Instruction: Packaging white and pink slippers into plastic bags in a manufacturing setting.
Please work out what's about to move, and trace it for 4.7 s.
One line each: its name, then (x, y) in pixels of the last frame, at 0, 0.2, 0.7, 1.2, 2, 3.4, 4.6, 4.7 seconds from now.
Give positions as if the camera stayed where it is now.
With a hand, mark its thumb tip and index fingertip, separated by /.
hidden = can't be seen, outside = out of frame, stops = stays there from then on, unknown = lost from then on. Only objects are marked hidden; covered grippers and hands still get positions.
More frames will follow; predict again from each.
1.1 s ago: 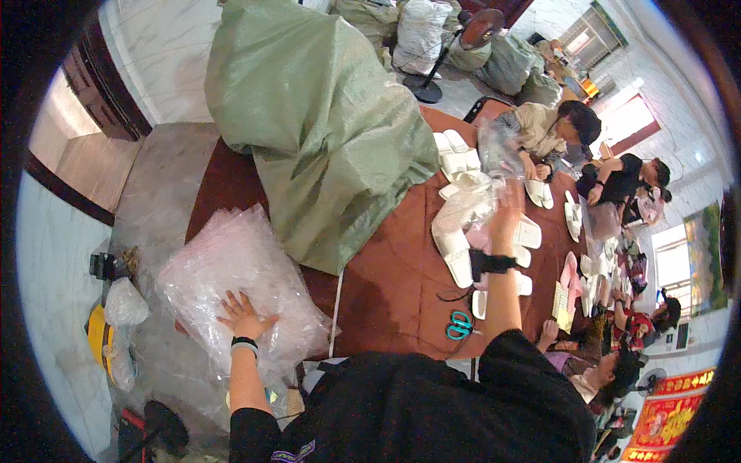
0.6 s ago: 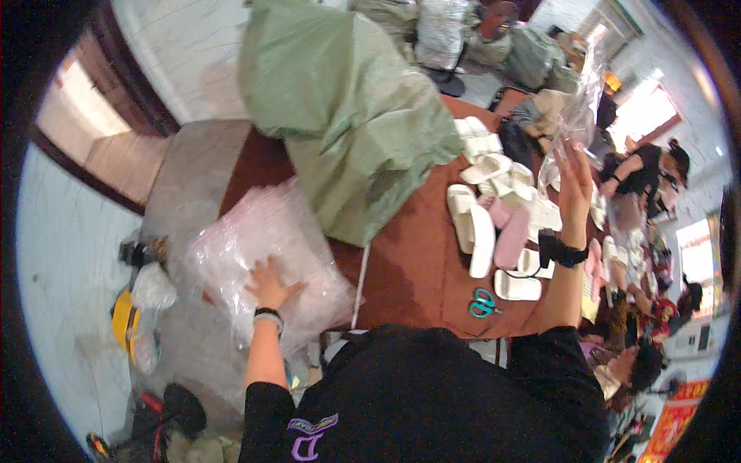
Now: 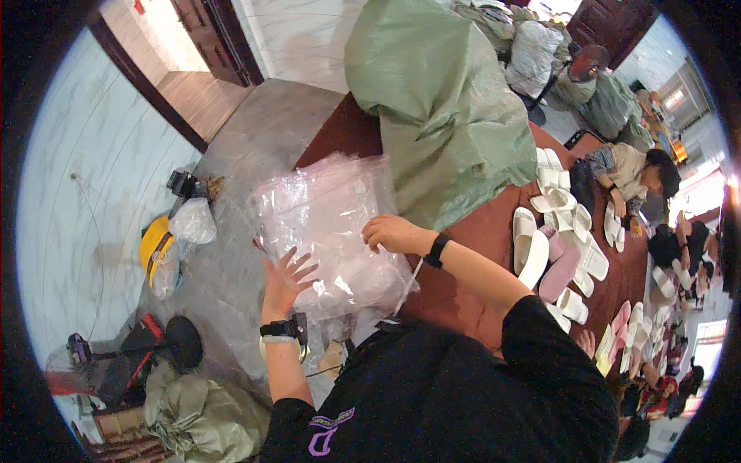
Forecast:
pair of white slippers: (529, 247) (529, 247) (529, 247) (524, 241) (473, 204) (325, 261) stops
large green woven sack: (440, 110) (440, 110) (440, 110) (440, 110) (440, 110) (459, 101) (459, 132) (457, 130)
left hand: (270, 257)/(296, 249) (281, 260)/(267, 255) (361, 269)/(338, 229) (353, 270)/(332, 229) (345, 261)/(331, 234) (442, 68)/(414, 57) (500, 219)/(492, 211) (496, 209)/(491, 200)
right hand: (384, 248)/(382, 252) (378, 238)/(374, 242) (412, 254)/(399, 249) (523, 268)/(542, 250) (507, 212)/(489, 189) (515, 268)/(508, 263) (521, 46)/(511, 43) (537, 52)/(528, 49)

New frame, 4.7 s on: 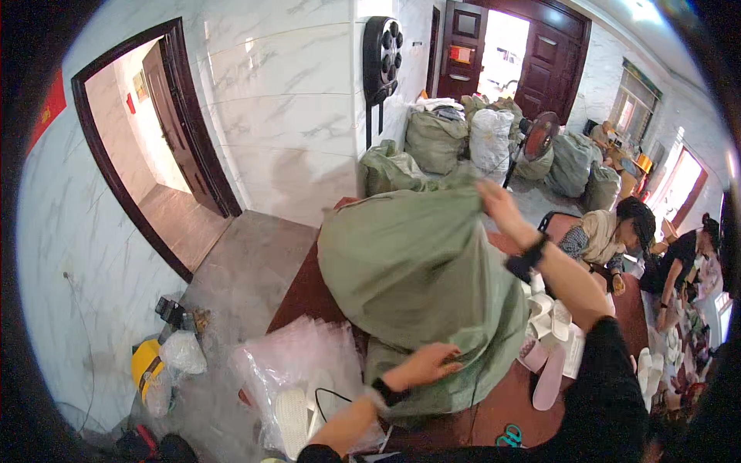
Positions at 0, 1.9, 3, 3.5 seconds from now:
large green woven sack: (419, 287) (587, 321) (619, 310) (534, 271)
left hand: (462, 364)/(458, 354) (361, 15)/outside (484, 357)/(479, 325) (443, 257)/(440, 233)
right hand: (489, 188)/(480, 185) (714, 167)/(695, 154) (678, 213)/(662, 188) unknown

